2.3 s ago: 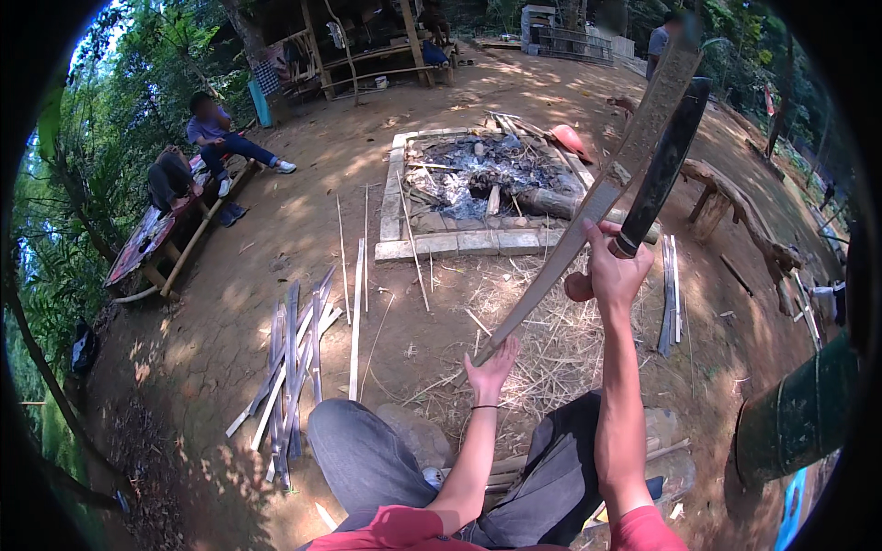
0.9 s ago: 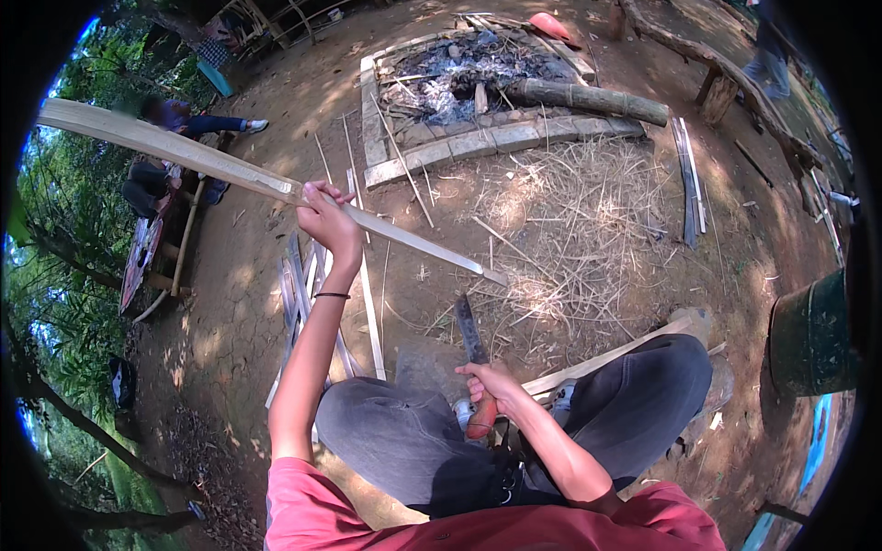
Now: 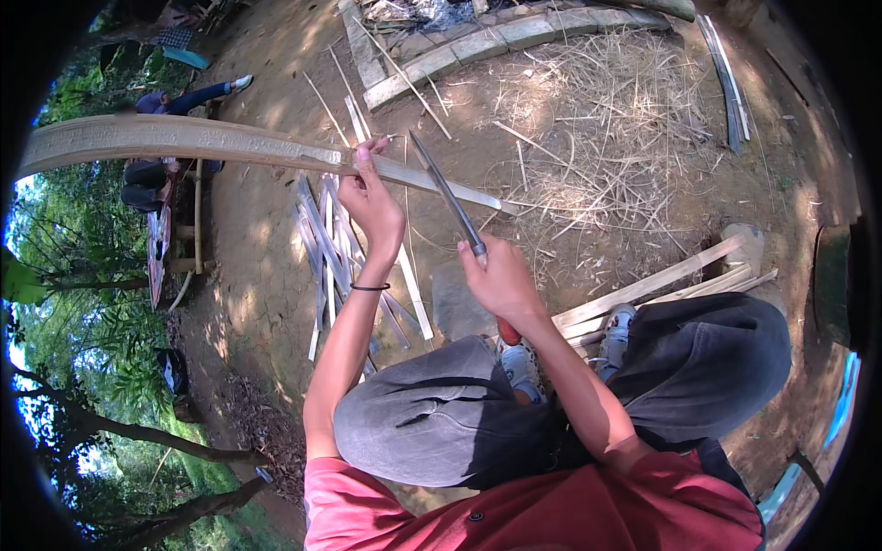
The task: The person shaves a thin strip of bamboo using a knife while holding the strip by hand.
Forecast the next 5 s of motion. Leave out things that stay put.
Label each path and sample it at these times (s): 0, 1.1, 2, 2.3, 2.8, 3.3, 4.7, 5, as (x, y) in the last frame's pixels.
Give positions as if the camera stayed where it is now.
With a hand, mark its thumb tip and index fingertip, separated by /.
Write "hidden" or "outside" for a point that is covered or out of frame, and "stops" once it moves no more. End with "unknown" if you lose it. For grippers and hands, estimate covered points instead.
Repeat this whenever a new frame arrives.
long bamboo strip: (335, 161) (254, 86) (246, 146) (366, 176) (367, 180) (253, 143) (369, 164) (357, 165)
machete with reddish wooden handle: (466, 227) (468, 199) (465, 221) (472, 223) (469, 229) (473, 224) (504, 233) (467, 225)
left hand: (363, 148)/(374, 144) (269, 67)/(316, 115) (250, 117)/(305, 157) (229, 141)/(280, 165) (227, 147)/(282, 171) (243, 127)/(298, 161) (219, 115)/(260, 148) (205, 121)/(248, 148)
right hand: (462, 243)/(471, 257) (474, 230)/(478, 239) (468, 247)/(474, 249) (469, 249)/(473, 249) (474, 253)/(478, 253) (476, 255)/(480, 264) (501, 249)/(505, 249) (480, 248)/(483, 247)

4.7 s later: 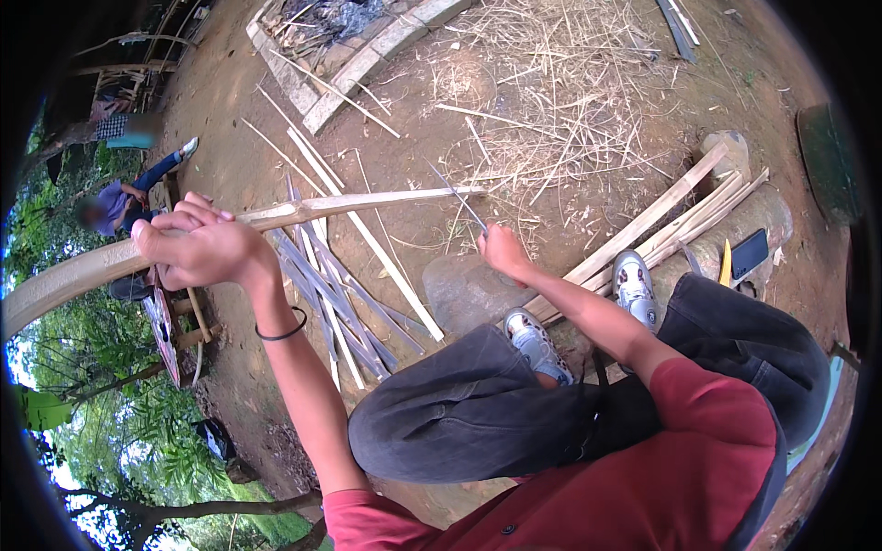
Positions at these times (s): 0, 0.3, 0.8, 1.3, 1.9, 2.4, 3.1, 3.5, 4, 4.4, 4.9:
long bamboo strip: (292, 214) (284, 217) (286, 230) (288, 226) (297, 230) (313, 235) (316, 222) (310, 218) (315, 213) (324, 200) (337, 196)
machete with reddish wooden handle: (475, 218) (435, 222) (435, 218) (426, 217) (431, 218) (429, 217) (424, 225) (446, 212) (458, 204) (480, 206) (487, 206)
left hand: (136, 230)/(184, 243) (127, 240)/(174, 247) (132, 262)/(175, 266) (131, 253)/(172, 260) (138, 258)/(184, 267) (148, 267)/(195, 276) (152, 243)/(194, 262) (148, 233)/(195, 251) (157, 230)/(191, 251) (162, 207)/(193, 237) (169, 208)/(200, 239)
right hand: (478, 235)/(482, 233) (455, 242)/(458, 240) (455, 235)/(459, 236) (450, 234)/(454, 234) (459, 233)/(462, 235) (454, 233)/(459, 236) (446, 242)/(449, 243) (458, 234)/(458, 234) (465, 228)/(469, 228) (493, 224)/(492, 227) (491, 227)/(489, 228)

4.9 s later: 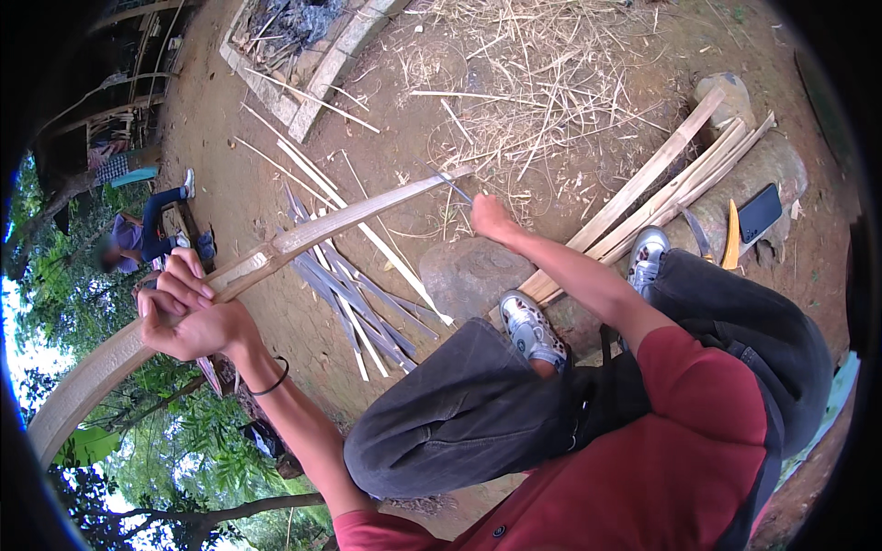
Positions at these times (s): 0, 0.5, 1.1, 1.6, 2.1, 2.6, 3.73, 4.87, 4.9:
long bamboo strip: (269, 255) (274, 271) (278, 261) (248, 262) (250, 261) (257, 265) stops
machete with reddish wooden handle: (463, 194) (440, 202) (474, 194) (390, 221) (339, 263) (330, 283) (370, 246) (355, 255) (342, 262)
left hand: (146, 308)/(175, 319) (152, 317)/(181, 327) (155, 317)/(183, 330) (139, 294)/(158, 297) (142, 285)/(160, 293) (142, 290)/(169, 308) (146, 294)/(166, 317) stops
right hand: (470, 216)/(469, 216) (464, 215)/(464, 213) (481, 219)/(484, 218) (403, 249)/(414, 257) (359, 295)/(369, 285) (364, 304)/(375, 290) (391, 266)/(398, 263) (378, 284)/(385, 283) (373, 290)/(379, 287)

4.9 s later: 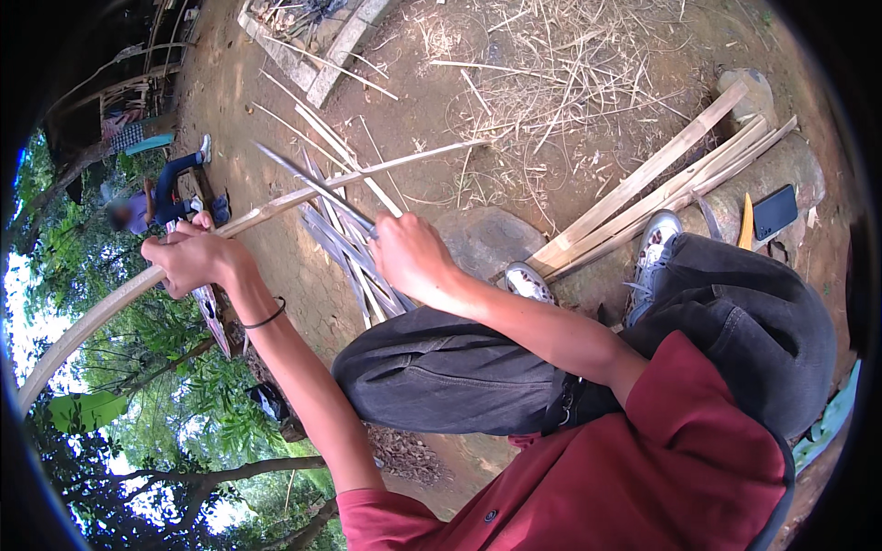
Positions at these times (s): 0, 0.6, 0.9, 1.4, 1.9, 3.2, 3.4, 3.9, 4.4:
long bamboo strip: (263, 212) (265, 201) (265, 191) (264, 190) (265, 183) (266, 176) (264, 191) (266, 191) (271, 185)
machete with reddish wooden handle: (353, 214) (368, 201) (420, 185) (440, 176) (444, 175) (466, 171) (421, 172) (445, 163) (484, 159)
left hand: (151, 234)/(169, 254) (148, 224)/(169, 235) (134, 217)/(164, 239) (139, 206)/(159, 233) (142, 199)/(161, 226) (163, 166)/(185, 178) (164, 190)/(179, 194) (166, 193)/(181, 197) (173, 188)/(191, 199)
right hand: (381, 243)/(387, 241) (396, 232)/(404, 234) (439, 213)/(439, 223) (448, 198)/(456, 202) (450, 208)/(455, 208) (476, 189)/(483, 189) (432, 193)/(442, 191) (446, 192)/(455, 198) (480, 184)/(491, 184)

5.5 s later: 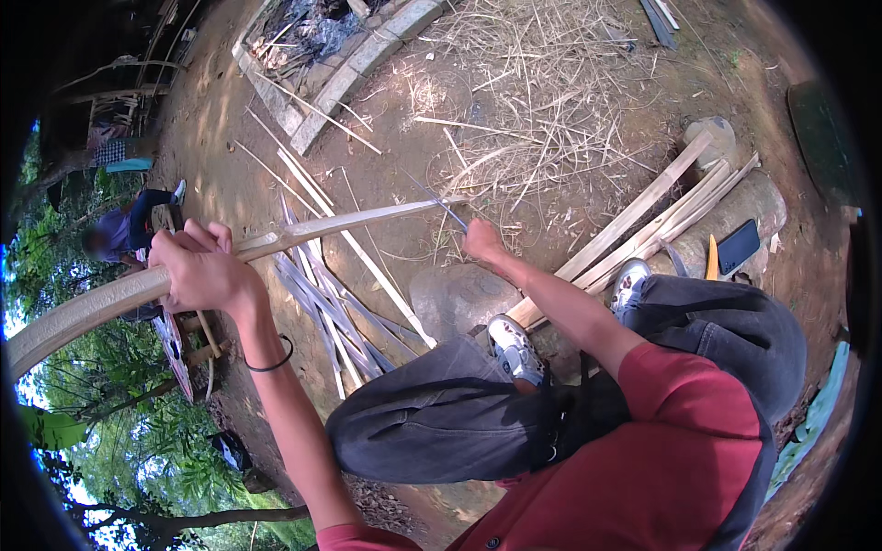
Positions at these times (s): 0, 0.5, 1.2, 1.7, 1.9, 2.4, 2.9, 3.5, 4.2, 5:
long bamboo strip: (278, 240) (258, 266) (269, 222) (261, 226) (257, 234) (257, 231) (263, 245) (270, 241) (295, 260) (286, 242)
machete with reddish wooden handle: (458, 219) (418, 236) (465, 223) (465, 219) (485, 222) (388, 230) (431, 228) (459, 214) (430, 216) (455, 214)
left hand: (165, 229)/(179, 257) (156, 265)/(168, 284) (152, 205)/(166, 219) (145, 218)/(159, 237) (146, 223)/(159, 247) (147, 215)/(163, 242) (151, 235)/(169, 263) (155, 228)/(171, 259) (160, 264)/(192, 306) (157, 231)/(182, 270)
right hand: (460, 237)/(465, 237) (441, 253)/(448, 250) (467, 240)/(475, 242) (469, 237)/(474, 237) (486, 239)/(491, 243) (404, 246)/(414, 253) (446, 245)/(454, 244) (467, 229)/(472, 228) (443, 239)/(449, 240) (468, 229)/(468, 228)

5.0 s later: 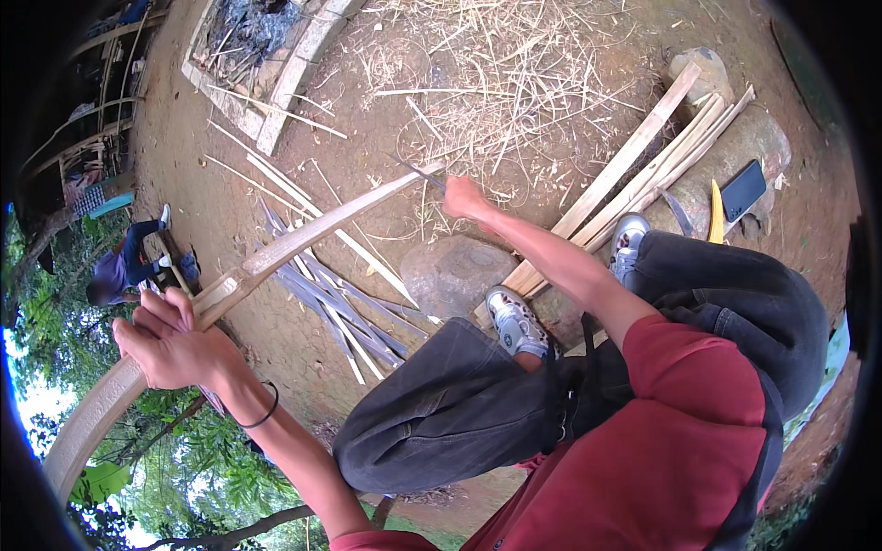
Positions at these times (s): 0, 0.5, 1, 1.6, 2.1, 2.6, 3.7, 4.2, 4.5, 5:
machete with reddish wooden handle: (436, 183) (427, 188) (413, 187) (407, 197) (416, 196) (414, 197) (458, 187) (453, 192) (418, 203) (423, 203)
left hand: (116, 313)/(149, 341) (115, 303)/(140, 334) (114, 300)/(140, 335) (120, 303)/(143, 342) (114, 294)/(135, 318) (110, 283)/(128, 301) (119, 297)/(140, 337) (125, 311)/(142, 342) (125, 311)/(142, 341) (122, 303)/(139, 328)
right hand: (451, 198)/(452, 196) (445, 206)/(444, 207) (426, 206)/(434, 209) (433, 215)/(434, 214) (440, 213)/(445, 214) (448, 219)/(446, 219) (471, 206)/(470, 203) (469, 208)/(466, 207) (448, 217)/(445, 218) (453, 218)/(451, 219)

